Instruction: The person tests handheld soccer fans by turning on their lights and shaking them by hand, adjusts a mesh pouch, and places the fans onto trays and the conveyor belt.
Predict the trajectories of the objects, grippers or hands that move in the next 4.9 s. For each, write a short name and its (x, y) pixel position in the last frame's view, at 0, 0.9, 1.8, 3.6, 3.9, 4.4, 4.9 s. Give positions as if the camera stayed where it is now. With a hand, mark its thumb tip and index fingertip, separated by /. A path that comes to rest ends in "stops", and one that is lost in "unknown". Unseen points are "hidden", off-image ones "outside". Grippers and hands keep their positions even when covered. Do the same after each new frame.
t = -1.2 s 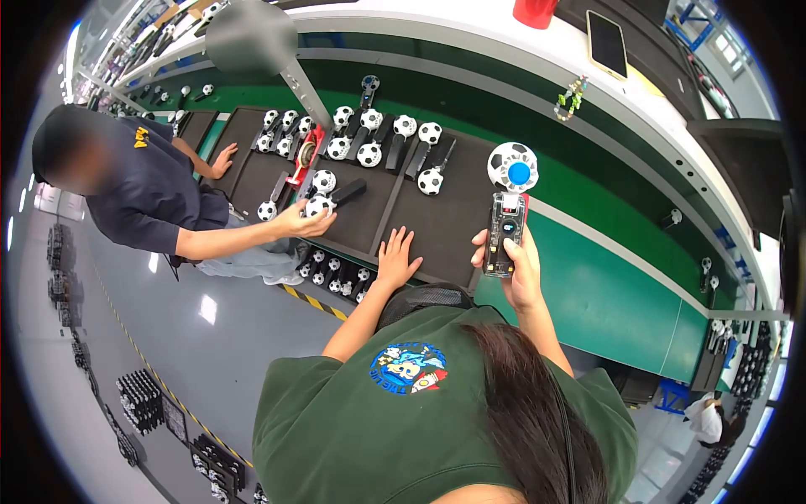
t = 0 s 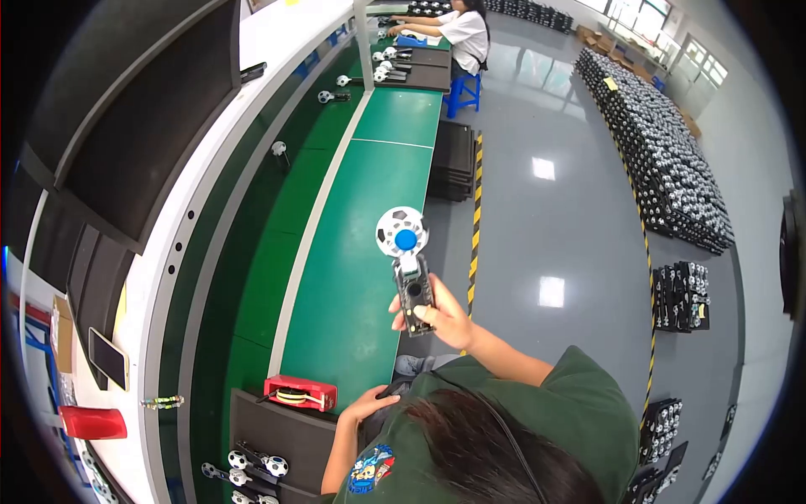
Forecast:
soccer ball handheld fan with blue cap: (409, 267) (398, 227) (319, 307) (204, 413) stops
soccer ball handheld fan with blue cap: (215, 472) (215, 472) (215, 472) (215, 472) (215, 472) (212, 387) (275, 453)
left hand: (394, 398)/(391, 391) (388, 377)/(389, 374) (377, 404)/(380, 400) outside outside outside/(327, 503) (310, 501)/(330, 502)
right hand: (417, 312)/(404, 284) (396, 271)/(388, 234) (334, 305)/(335, 294) (229, 445)/(233, 446) (224, 423)/(226, 408) (215, 420)/(217, 413) (273, 503)/(273, 503)

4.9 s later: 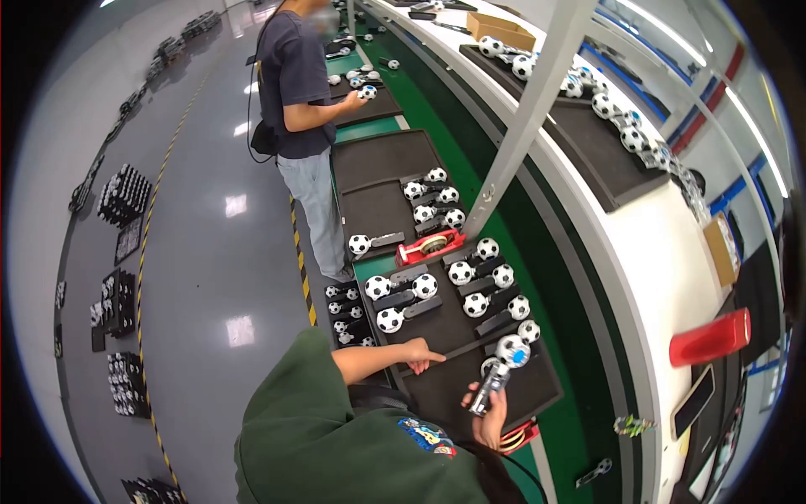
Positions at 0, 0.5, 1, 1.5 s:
soccer ball handheld fan with blue cap: (499, 372) (507, 428) (523, 473) (542, 489)
right hand: (496, 392)/(491, 377) (479, 427)/(483, 408) (486, 453)/(496, 435) (500, 464)/(514, 445)

